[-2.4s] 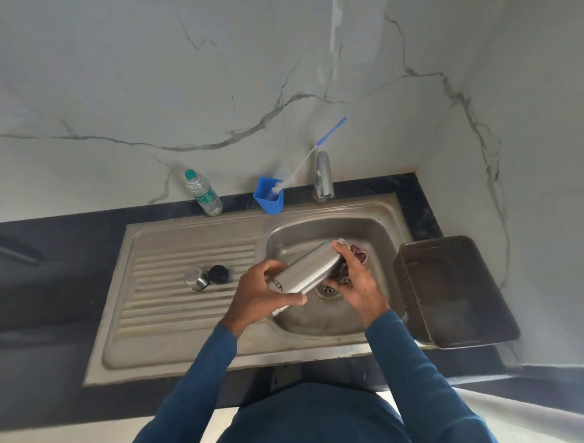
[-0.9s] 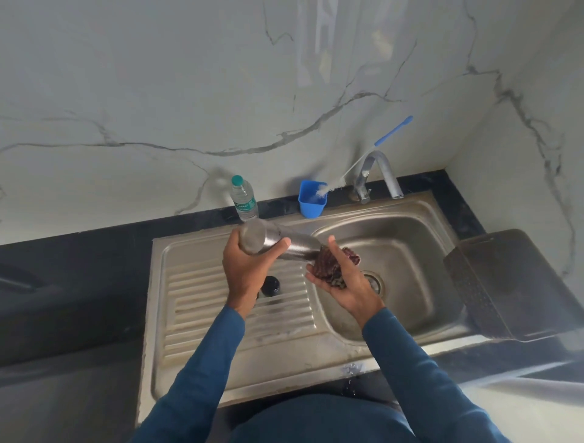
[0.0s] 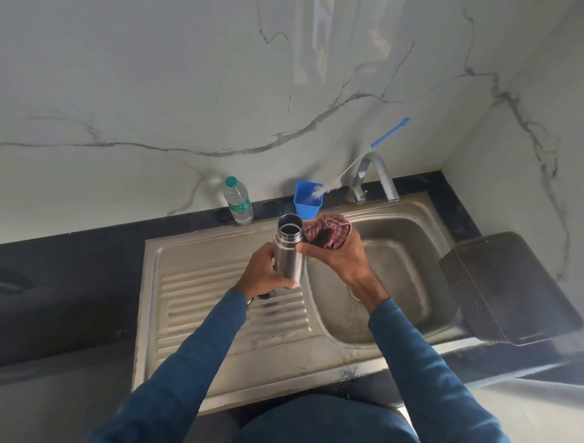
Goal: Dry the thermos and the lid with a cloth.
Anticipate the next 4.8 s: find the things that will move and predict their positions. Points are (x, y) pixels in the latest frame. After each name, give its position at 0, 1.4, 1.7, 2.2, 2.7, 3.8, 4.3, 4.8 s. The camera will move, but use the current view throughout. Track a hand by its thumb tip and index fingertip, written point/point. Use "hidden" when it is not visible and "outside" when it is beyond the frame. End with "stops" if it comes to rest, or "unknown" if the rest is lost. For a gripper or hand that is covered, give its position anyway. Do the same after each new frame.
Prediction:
stainless steel thermos body: (288, 251) (283, 271) stops
black thermos stopper: (266, 294) (267, 286) (267, 287) (263, 302) (356, 310) (421, 248) (418, 245) (436, 253)
maroon checked cloth: (327, 231) (317, 253) (329, 257) (336, 272) (380, 293) (440, 254) (440, 242) (442, 237)
left hand: (296, 285)/(285, 256) (263, 299)/(265, 282) (264, 297)/(266, 281) (268, 313)/(264, 293) (362, 323)/(350, 293) (426, 253)/(419, 237) (428, 246)/(422, 235) (442, 266)/(426, 242)
right hand: (300, 249)/(312, 227) (295, 269)/(304, 252) (305, 271)/(315, 256) (317, 279)/(324, 266) (380, 287)/(373, 280) (442, 250)/(432, 235) (439, 246)/(429, 230) (445, 239)/(433, 225)

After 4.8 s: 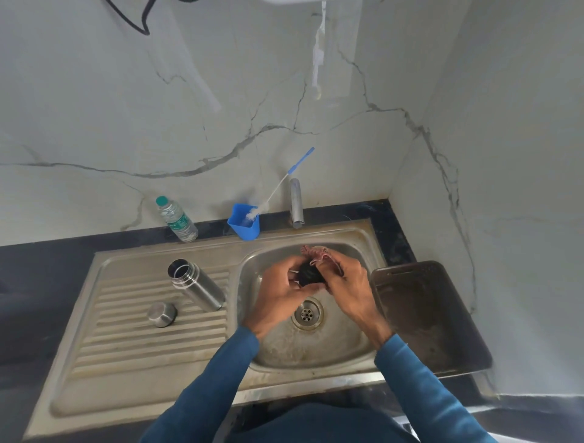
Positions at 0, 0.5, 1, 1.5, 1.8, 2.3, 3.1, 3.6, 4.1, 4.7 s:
black thermos stopper: (308, 273) (303, 265) (309, 271) (309, 266) (309, 263) (296, 255) (298, 257) (291, 263) (302, 256) (290, 250)
maroon checked cloth: (320, 258) (319, 270) (325, 268) (308, 268) (322, 254) (318, 266) (314, 262) (301, 255) (318, 261) (311, 258)
left hand: (323, 287)/(314, 263) (307, 266)/(303, 250) (309, 277)/(301, 260) (304, 272)/(307, 263) (301, 265)/(300, 252) (299, 261)/(292, 243) (298, 258)/(295, 245) (305, 268)/(304, 254) (294, 260)/(291, 247) (300, 255)/(291, 240)
right hand: (323, 261)/(313, 247) (320, 266)/(313, 254) (325, 263)/(317, 250) (309, 272)/(297, 248) (320, 243)/(304, 243) (317, 256)/(310, 255) (316, 251)/(304, 249) (306, 252)/(293, 240) (321, 248)/(310, 251) (317, 249)/(306, 247)

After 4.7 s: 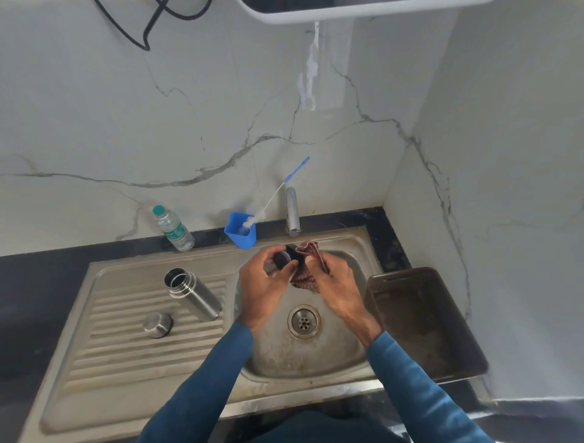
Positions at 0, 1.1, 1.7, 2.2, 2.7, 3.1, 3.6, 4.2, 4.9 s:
black thermos stopper: (287, 258) (286, 283) (213, 319) (176, 333) (167, 319) (182, 317) stops
steel cup-shaped thermos lid: (157, 324) (157, 324) (157, 324) (157, 324) hidden hidden hidden (173, 354) (255, 277)
maroon checked cloth: (308, 266) (306, 281) (243, 316) (213, 326) (213, 323) (222, 323) (221, 321) (231, 331) (284, 289)
left hand: (297, 263)/(288, 248) (289, 295)/(287, 274) (218, 330)/(209, 310) (182, 343)/(184, 323) (169, 332)/(167, 312) (181, 328)/(180, 311) (164, 339)/(165, 316) (181, 372)/(180, 340) (262, 277)/(259, 265)
right hand: (314, 256)/(303, 255) (309, 271)/(301, 273) (251, 310)/(239, 313) (220, 322)/(215, 322) (223, 318)/(219, 317) (230, 318)/(229, 316) (227, 316)/(228, 315) (231, 327)/(235, 327) (284, 286)/(281, 275)

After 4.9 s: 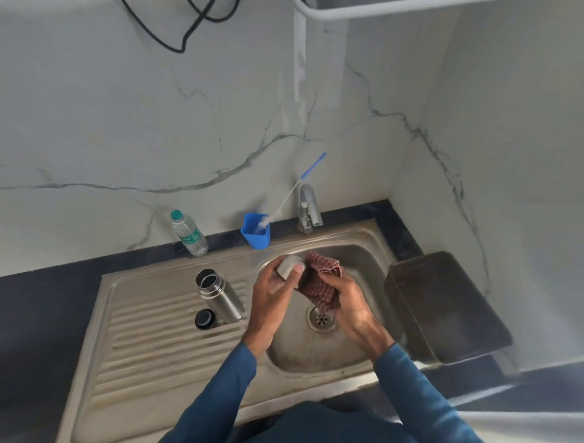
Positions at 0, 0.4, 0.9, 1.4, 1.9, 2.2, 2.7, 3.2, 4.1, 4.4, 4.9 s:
steel cup-shaped thermos lid: (291, 269) (303, 261) (306, 256) (310, 249) (317, 256) (320, 258) (316, 256) (312, 253) (324, 254) (329, 262) (316, 253)
maroon checked cloth: (318, 279) (325, 259) (325, 251) (334, 258) (336, 251) (340, 252) (338, 252) (323, 237) (341, 245) (342, 250) (339, 268)
left hand: (299, 268)/(293, 257) (319, 267)/(302, 252) (324, 262)/(311, 244) (324, 256)/(309, 236) (327, 261)/(317, 239) (324, 265)/(316, 250) (323, 264)/(311, 248) (327, 265)/(315, 238) (327, 265)/(302, 232) (333, 281)/(318, 242) (320, 270)/(313, 233)
right hand: (319, 276)/(313, 265) (329, 271)/(323, 243) (325, 257)/(322, 231) (331, 254)/(324, 239) (334, 251)/(328, 233) (337, 253)/(329, 238) (334, 251)/(330, 232) (323, 244)/(313, 223) (339, 235)/(319, 239) (338, 239)/(322, 248) (340, 251)/(334, 259)

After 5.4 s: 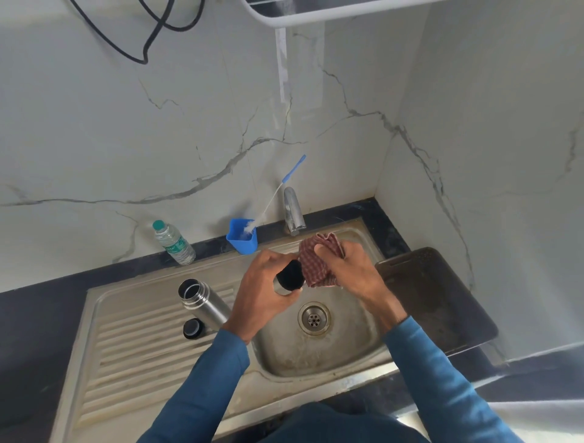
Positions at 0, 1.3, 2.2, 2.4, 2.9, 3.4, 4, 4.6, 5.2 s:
steel cup-shaped thermos lid: (289, 276) (303, 256) (288, 273) (291, 264) (291, 273) (231, 311) (159, 336) (172, 330) (168, 332)
maroon checked cloth: (319, 259) (315, 241) (316, 256) (317, 268) (314, 271) (271, 311) (231, 321) (228, 321) (237, 318)
left hand: (302, 288)/(299, 256) (303, 266)/(288, 243) (303, 288)/(291, 261) (301, 280)/(284, 255) (296, 294)/(281, 264) (246, 325)/(235, 292) (172, 347)/(162, 327) (176, 342)/(171, 319) (164, 336)/(156, 307)
right hand: (317, 244)/(317, 253) (314, 233)/(299, 239) (315, 249)/(306, 248) (315, 250)/(303, 251) (315, 261)/(302, 255) (273, 291)/(266, 295) (239, 306)/(234, 310) (232, 305)/(236, 309) (244, 302)/(242, 310)

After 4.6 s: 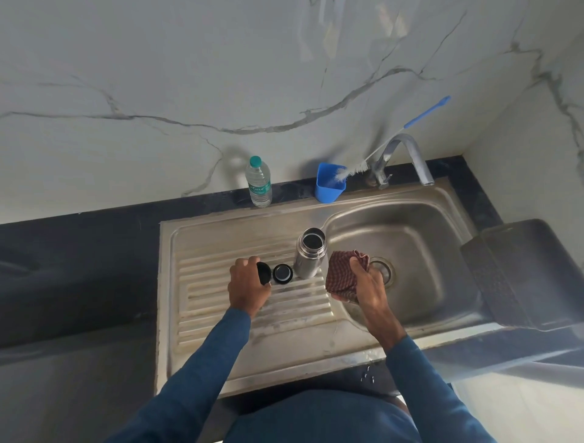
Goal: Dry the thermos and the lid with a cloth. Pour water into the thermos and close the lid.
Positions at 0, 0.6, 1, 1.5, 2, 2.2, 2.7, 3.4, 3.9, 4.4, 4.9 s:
maroon checked cloth: (345, 274) (357, 273) (383, 266) (425, 249) (483, 240) (538, 240) (509, 256) (512, 263) (515, 268) stops
left hand: (267, 285)/(258, 262) (272, 281)/(265, 252) (313, 266)/(318, 258) (410, 238)/(389, 231) (464, 225)/(458, 227) (491, 251)/(480, 248) (501, 267)/(511, 266) (487, 263)/(480, 252) (386, 209)/(398, 204) (272, 175)/(247, 161) (264, 173)/(258, 165)
right hand: (348, 259)/(343, 262) (365, 258)/(354, 264) (395, 248)/(382, 260) (435, 229)/(420, 238) (492, 232)/(489, 223) (544, 232)/(543, 225) (517, 260)/(512, 260) (536, 262)/(531, 249) (415, 216)/(411, 208) (323, 192)/(316, 190) (318, 195)/(313, 193)

